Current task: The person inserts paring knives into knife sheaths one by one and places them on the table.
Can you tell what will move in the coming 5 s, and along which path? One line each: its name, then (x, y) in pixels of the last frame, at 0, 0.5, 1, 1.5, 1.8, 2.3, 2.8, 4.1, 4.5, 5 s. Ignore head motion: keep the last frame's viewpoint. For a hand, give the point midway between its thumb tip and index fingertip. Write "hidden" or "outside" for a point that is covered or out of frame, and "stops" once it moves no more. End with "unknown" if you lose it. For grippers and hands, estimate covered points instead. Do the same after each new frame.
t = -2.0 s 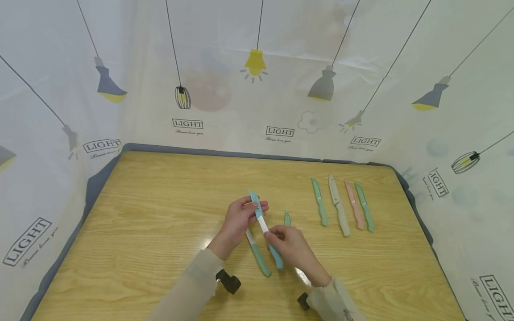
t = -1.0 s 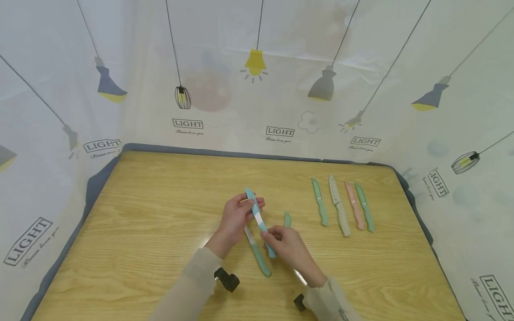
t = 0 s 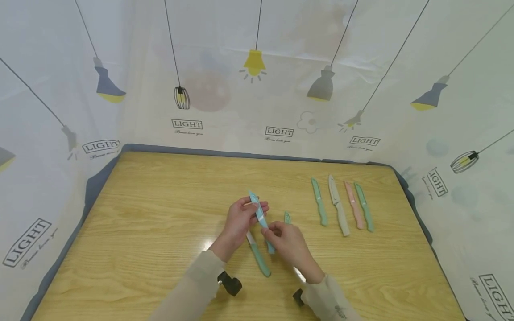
blue-handled paring knife: (265, 228) (275, 227) (299, 210) (303, 203) stops
blue knife sheath: (256, 205) (264, 204) (294, 191) (299, 186) stops
left hand: (259, 199) (260, 200) (247, 200) (239, 201) (236, 200) (237, 201) (253, 200) (290, 220) (284, 219) (280, 218)
right hand: (264, 227) (274, 225) (297, 208) (302, 207) (301, 206) (302, 204) (304, 205) (317, 213) (316, 213) (313, 214)

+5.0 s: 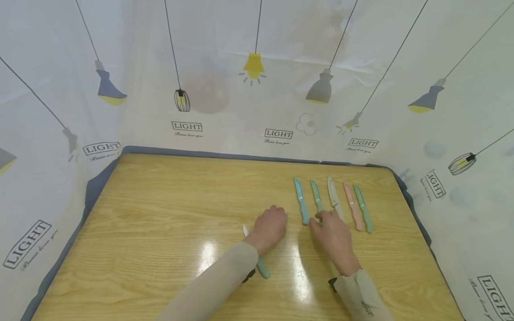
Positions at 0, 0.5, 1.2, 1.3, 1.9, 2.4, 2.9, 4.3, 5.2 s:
green-handled paring knife: (260, 262) (260, 262) (260, 262) (251, 252) (250, 250) (259, 246) (272, 239) (265, 237) (263, 235)
green knife sheath: (278, 217) (268, 207) (252, 204) (249, 203) (240, 205) (238, 203) (237, 204) (240, 206) (243, 203)
left hand: (280, 219) (267, 206) (253, 202) (251, 202) (243, 198) stops
right hand: (312, 215) (294, 224) (260, 244) (258, 247) (259, 250) (265, 247) (274, 241) (270, 240) (267, 237)

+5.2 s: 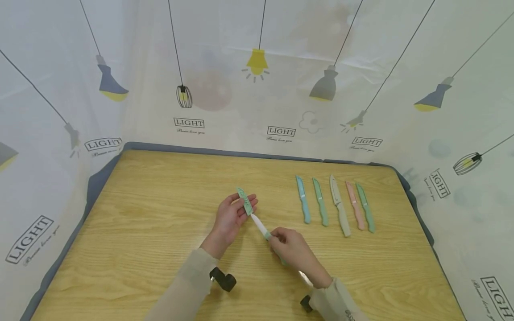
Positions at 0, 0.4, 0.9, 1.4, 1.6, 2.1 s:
green knife sheath: (245, 202) (246, 201) (248, 202) (250, 202) (252, 204) (255, 207)
left hand: (246, 193) (247, 193) (248, 194) (251, 196) (252, 197) (255, 200)
right hand: (269, 235) (267, 234) (264, 233) (263, 230) (262, 229) (262, 225)

